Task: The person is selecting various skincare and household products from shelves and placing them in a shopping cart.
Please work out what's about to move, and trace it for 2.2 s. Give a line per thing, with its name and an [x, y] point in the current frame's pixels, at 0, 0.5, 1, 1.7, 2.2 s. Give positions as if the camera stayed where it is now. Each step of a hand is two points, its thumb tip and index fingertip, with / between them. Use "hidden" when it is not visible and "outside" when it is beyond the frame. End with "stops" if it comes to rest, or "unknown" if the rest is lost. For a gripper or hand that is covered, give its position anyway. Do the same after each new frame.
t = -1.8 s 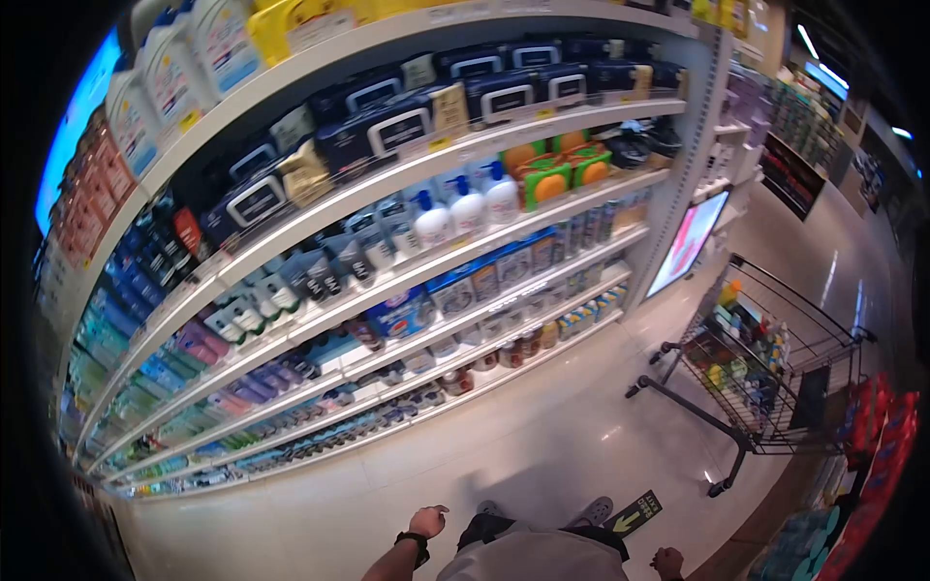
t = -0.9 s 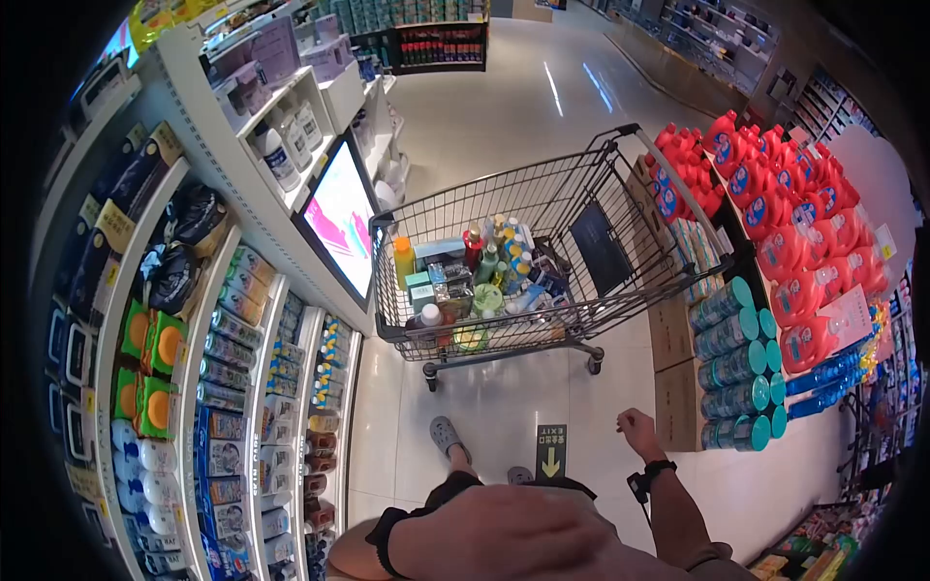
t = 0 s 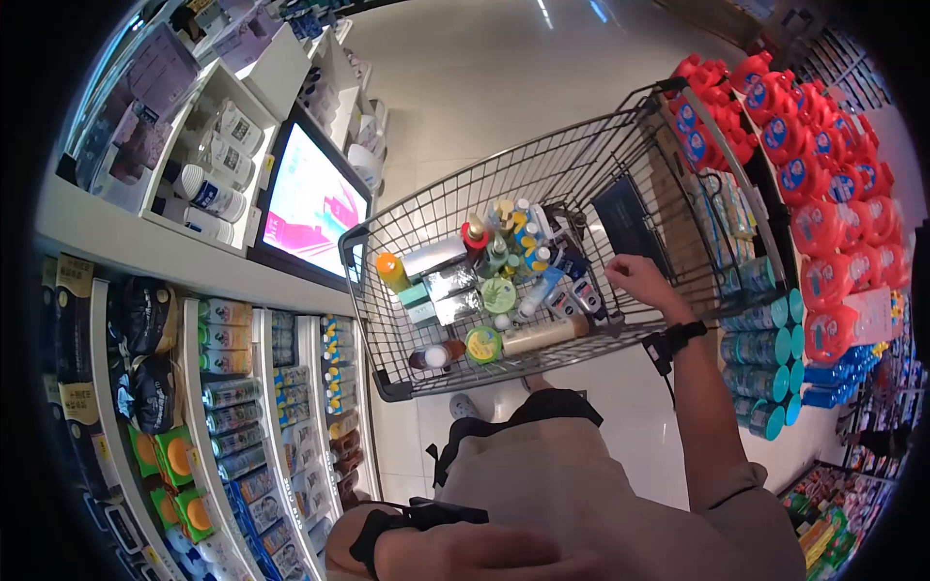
tall tan bottle: [545, 336] [545, 336] [548, 341] [579, 355] [584, 347]
right hand: [611, 266]/[612, 267] [590, 269]/[592, 271] [577, 322]/[576, 314] [612, 352]/[608, 345] [602, 335]/[598, 313]

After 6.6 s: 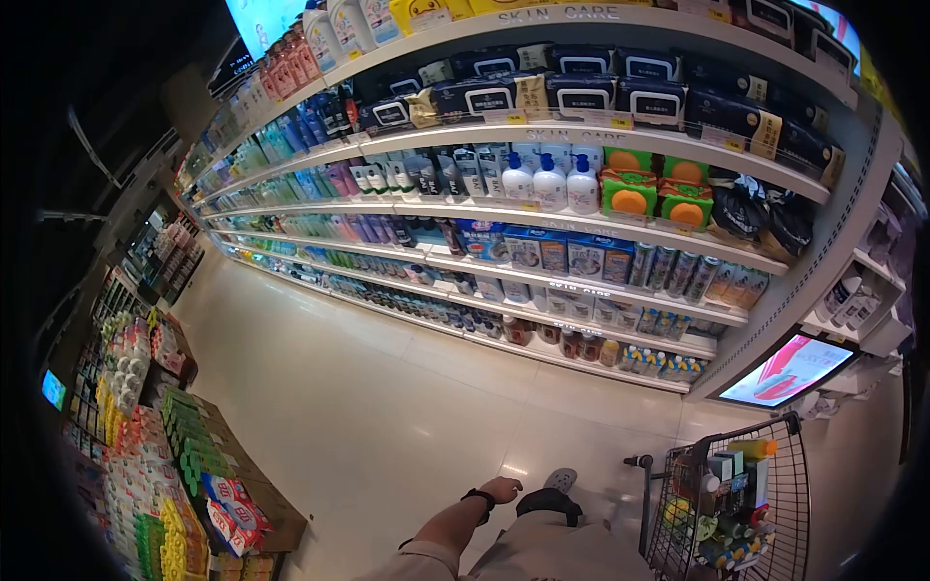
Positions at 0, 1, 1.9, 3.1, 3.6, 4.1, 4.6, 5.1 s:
left hand: [513, 488]/[519, 485] [523, 469]/[527, 467] [562, 425]/[565, 427] [544, 451]/[546, 451] [559, 480]/[559, 473] unknown
right hand: [691, 569]/[691, 572] [686, 557]/[689, 555] [721, 549]/[717, 552] [749, 526]/[737, 538] [755, 515]/[746, 528] [760, 512]/[745, 526] [773, 524]/[768, 530] [765, 509]/[763, 530]

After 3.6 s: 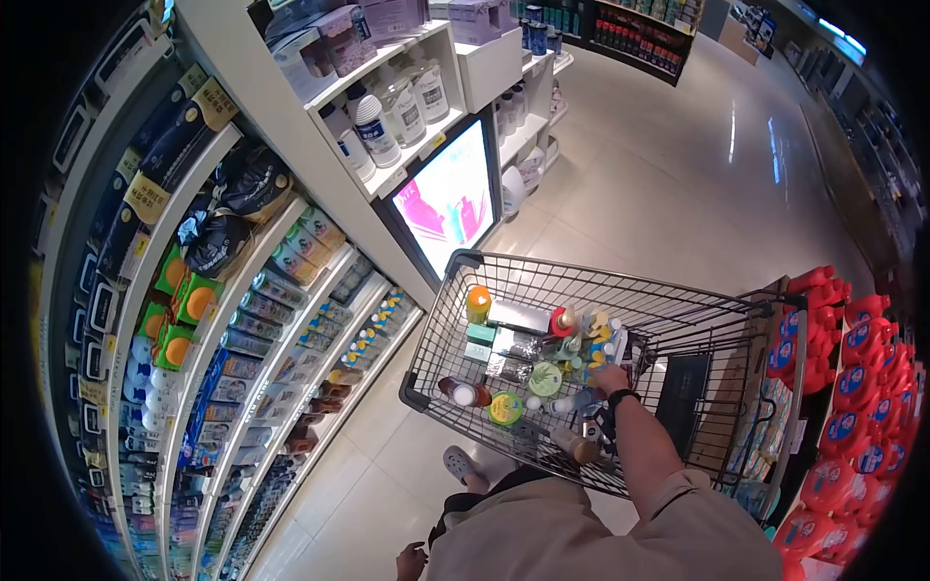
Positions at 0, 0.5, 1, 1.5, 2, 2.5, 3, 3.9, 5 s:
right hand: [588, 365]/[600, 373] [592, 351]/[601, 366] [620, 337]/[625, 341] [596, 339]/[622, 344] [600, 341]/[616, 348] [607, 348]/[618, 353] [609, 340]/[621, 343] [627, 334]/[633, 340] [618, 338]/[627, 339]

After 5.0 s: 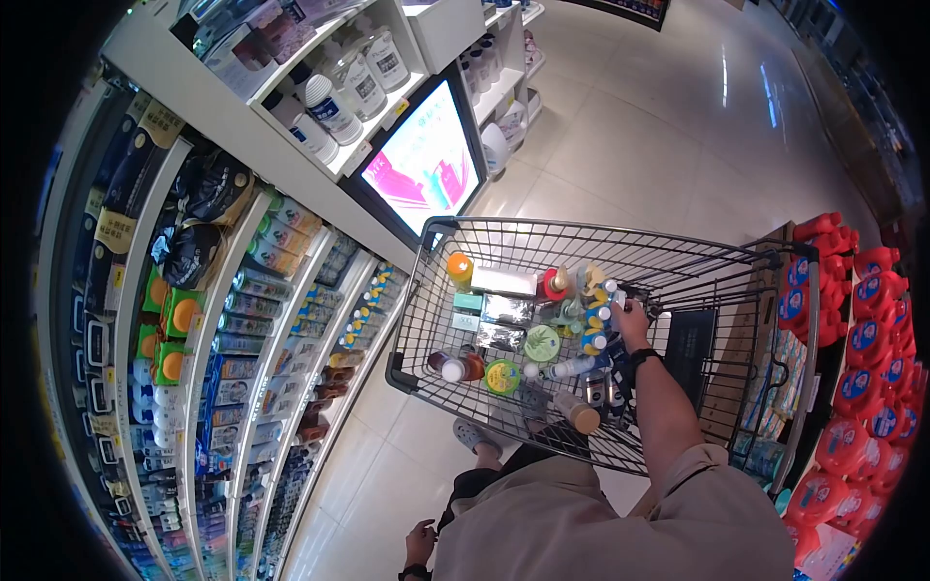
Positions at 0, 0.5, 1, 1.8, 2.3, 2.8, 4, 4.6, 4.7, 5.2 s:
cream pump bottle: [584, 280] [584, 280] [584, 280] [584, 280] [584, 280] [584, 280] [613, 322] [611, 325] [611, 320] [608, 343]
left hand: [431, 525]/[433, 517] [431, 524]/[434, 517] [429, 521]/[431, 513] [428, 519]/[431, 511] [429, 521]/[430, 513] [426, 519]/[428, 511] [435, 552]/[437, 544] [446, 554]/[446, 546] [447, 555]/[447, 546] [440, 551]/[441, 542]
right hand: [613, 300]/[623, 300] [626, 300]/[628, 304] [629, 299]/[631, 301] [631, 301]/[638, 301] [637, 306]/[640, 311] [644, 306]/[646, 316] [639, 296]/[633, 297] [626, 290]/[624, 292] [626, 291]/[627, 290] [615, 288]/[618, 278]

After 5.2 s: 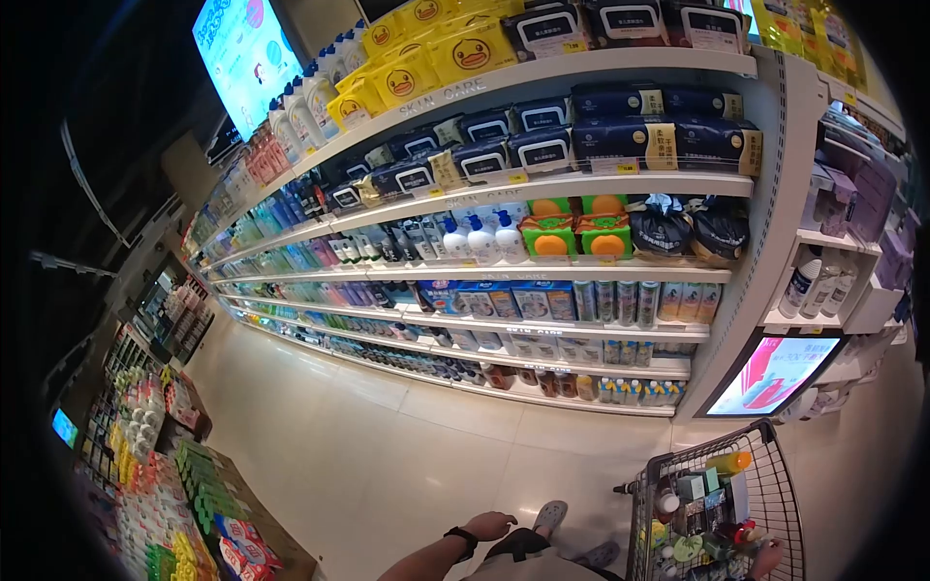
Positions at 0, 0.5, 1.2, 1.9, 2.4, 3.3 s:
metal shopping cart: [715, 508] [715, 508] [715, 508] [715, 508] [714, 551] [699, 574]
cream pump bottle: [758, 553] [767, 555] [601, 534] [552, 400] [554, 393] [632, 494]
left hand: [505, 524]/[512, 521] [602, 514]/[610, 510] [599, 568]/[670, 533] [544, 461]/[584, 442] [542, 436]/[570, 412] [598, 518]/[630, 505]
right hand: [768, 540]/[774, 538] [792, 553]/[804, 549] [668, 559]/[677, 550] [677, 528]/[682, 525] [628, 568]/[648, 563] outside

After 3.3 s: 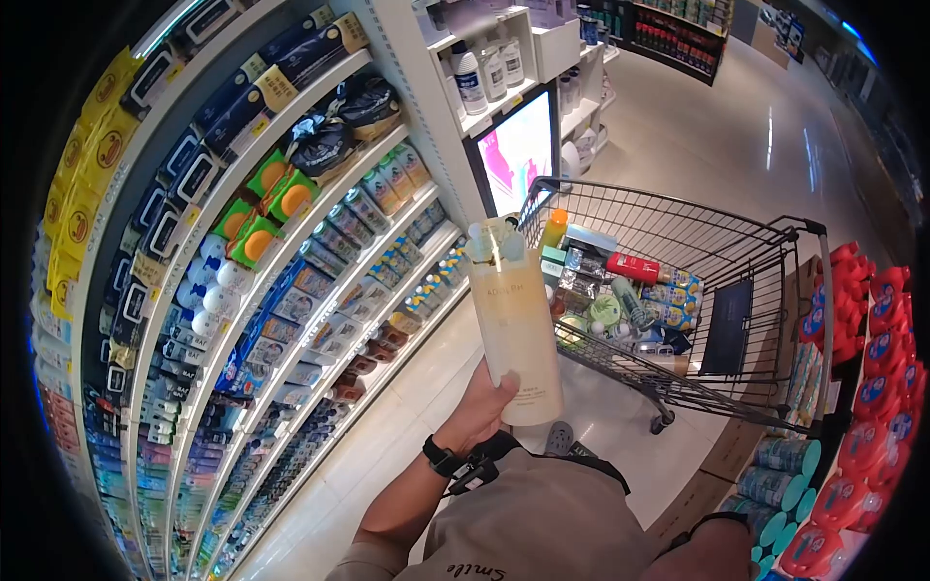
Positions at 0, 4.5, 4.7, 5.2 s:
metal shopping cart: [661, 298] [335, 578] outside outside
cream pump bottle: [514, 327] [222, 580] outside outside
left hand: [516, 374]/[531, 340] outside/[225, 577] outside outside

